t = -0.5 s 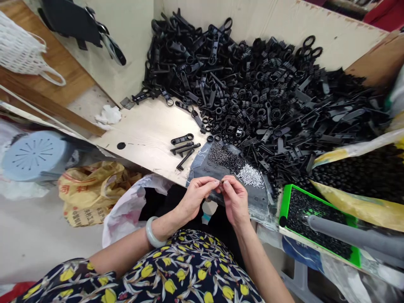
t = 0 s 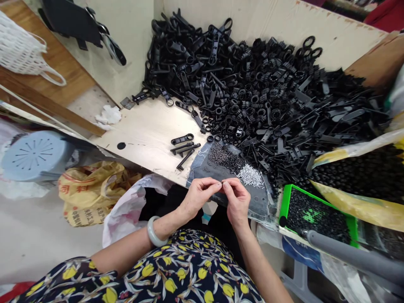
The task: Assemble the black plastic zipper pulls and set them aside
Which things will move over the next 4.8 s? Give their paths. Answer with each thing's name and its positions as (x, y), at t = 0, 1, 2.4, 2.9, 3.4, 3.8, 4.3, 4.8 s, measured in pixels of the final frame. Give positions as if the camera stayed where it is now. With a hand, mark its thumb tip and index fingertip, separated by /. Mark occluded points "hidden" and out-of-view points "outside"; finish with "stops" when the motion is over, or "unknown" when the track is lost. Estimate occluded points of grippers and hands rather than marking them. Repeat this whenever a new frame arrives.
black plastic zipper pull: (185, 159) (185, 159) (185, 159) (188, 156) (195, 163) (211, 180) (199, 149) (196, 143)
left hand: (223, 185)/(224, 191) (221, 185)/(221, 193) (225, 183)/(222, 186) (191, 160)/(188, 155) (201, 161)/(198, 165) (214, 172)/(222, 170) (203, 151)/(206, 139) (197, 148)/(195, 148)
right hand: (225, 184)/(223, 185) (224, 189)/(221, 186) (225, 186)/(222, 184) (225, 186)/(223, 183) (225, 189)/(224, 186) (230, 191)/(229, 189) stops

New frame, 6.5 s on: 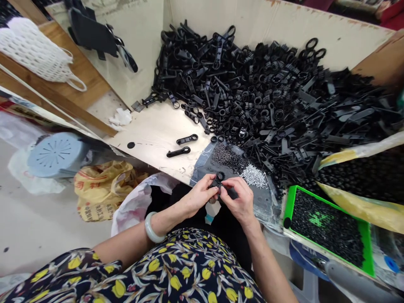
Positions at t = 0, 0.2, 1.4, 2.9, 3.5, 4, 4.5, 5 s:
black plastic zipper pull: (217, 181) (218, 181) (218, 171) (216, 178) (211, 181) (225, 174) (222, 171) (221, 174)
left hand: (223, 190)/(221, 181) (224, 192)/(222, 181) (208, 178)/(219, 168) (214, 180)/(213, 184) (229, 185)/(222, 188) (233, 183)/(225, 185) (236, 178)/(226, 183) (235, 178)/(229, 184)

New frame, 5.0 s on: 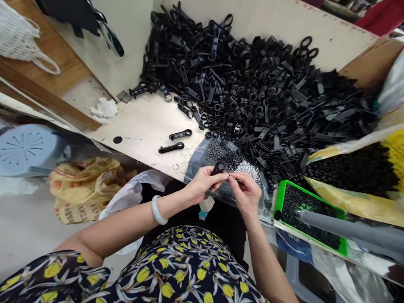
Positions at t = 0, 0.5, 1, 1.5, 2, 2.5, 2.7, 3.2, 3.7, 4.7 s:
black plastic zipper pull: (217, 170) (238, 161) (230, 155) (220, 149) (215, 172) (218, 178) (219, 179) (216, 183) stops
left hand: (232, 174)/(224, 180) (243, 166)/(237, 168) (235, 152)/(233, 155) (236, 154)/(225, 158) (228, 177)/(219, 181) (231, 181)/(225, 187) (231, 185)/(229, 186) (221, 190)/(220, 186) (218, 193)/(217, 190) (213, 194)/(212, 191)
right hand: (230, 179)/(228, 178) (157, 195)/(147, 186) (145, 198)/(142, 195) (235, 179)/(231, 174) (230, 181)/(227, 177) (231, 185)/(227, 183) (234, 187)/(231, 184) (223, 191)/(221, 188) (220, 192)/(214, 189) (218, 187)/(220, 195)

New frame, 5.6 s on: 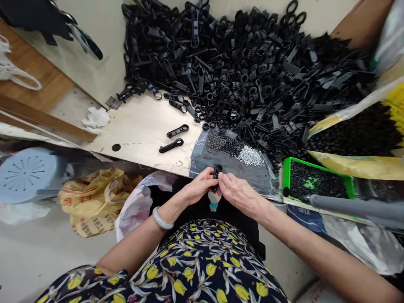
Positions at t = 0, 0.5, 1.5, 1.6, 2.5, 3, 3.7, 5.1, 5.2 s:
black plastic zipper pull: (217, 173) (219, 171) (217, 161) (217, 161) (222, 165) (219, 164) (212, 174) (230, 171) (229, 172)
left hand: (221, 183)/(217, 177) (224, 171)/(221, 175) (224, 164)/(221, 164) (224, 164)/(222, 163) (229, 164)/(228, 168) (223, 166)/(225, 163) (225, 178)/(219, 175) (232, 168)/(234, 168) (234, 172)/(237, 170)
right hand: (228, 187)/(220, 188) (254, 133)/(254, 134) (222, 179)/(221, 170) (226, 180)/(222, 168) (226, 187)/(225, 173) (218, 180)/(219, 167) (222, 185)/(218, 187) (245, 163)/(244, 164) (244, 162)/(243, 164)

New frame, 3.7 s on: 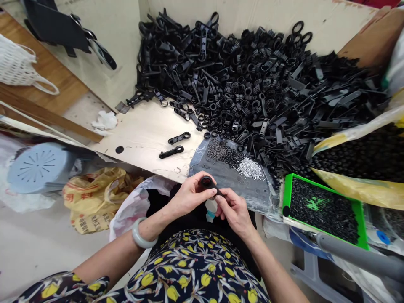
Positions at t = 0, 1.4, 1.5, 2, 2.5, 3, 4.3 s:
black plastic zipper pull: (208, 184) (226, 183) (226, 184) (230, 185) (232, 185) stops
grey electric screwdriver: (360, 256) (360, 256) (360, 256) (360, 256) (360, 256) (360, 256) (288, 188)
left hand: (219, 191)/(214, 187) (229, 181)/(231, 181) (231, 184)/(234, 183) (235, 188)/(235, 186) stops
right hand: (217, 197)/(213, 198) (244, 176)/(243, 177) (243, 174)/(242, 176) (243, 177)/(243, 180) (241, 185)/(240, 188) (233, 189)/(235, 186) (265, 177)/(266, 177)

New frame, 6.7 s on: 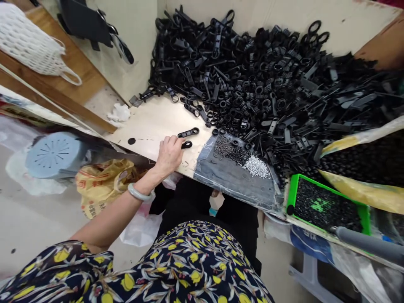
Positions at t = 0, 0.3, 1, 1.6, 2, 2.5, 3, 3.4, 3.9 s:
black plastic zipper pull: (184, 146) (197, 158) (212, 163) (222, 171) (223, 174) (215, 169) (227, 173) (221, 166) (218, 168)
left hand: (184, 149)/(186, 142) (200, 163)/(200, 160) (219, 168)/(215, 163) (228, 178)/(223, 170) (230, 180)/(226, 176) (224, 176)/(221, 173) (227, 175)/(225, 176) (231, 169)/(227, 172) (232, 172)/(227, 175)

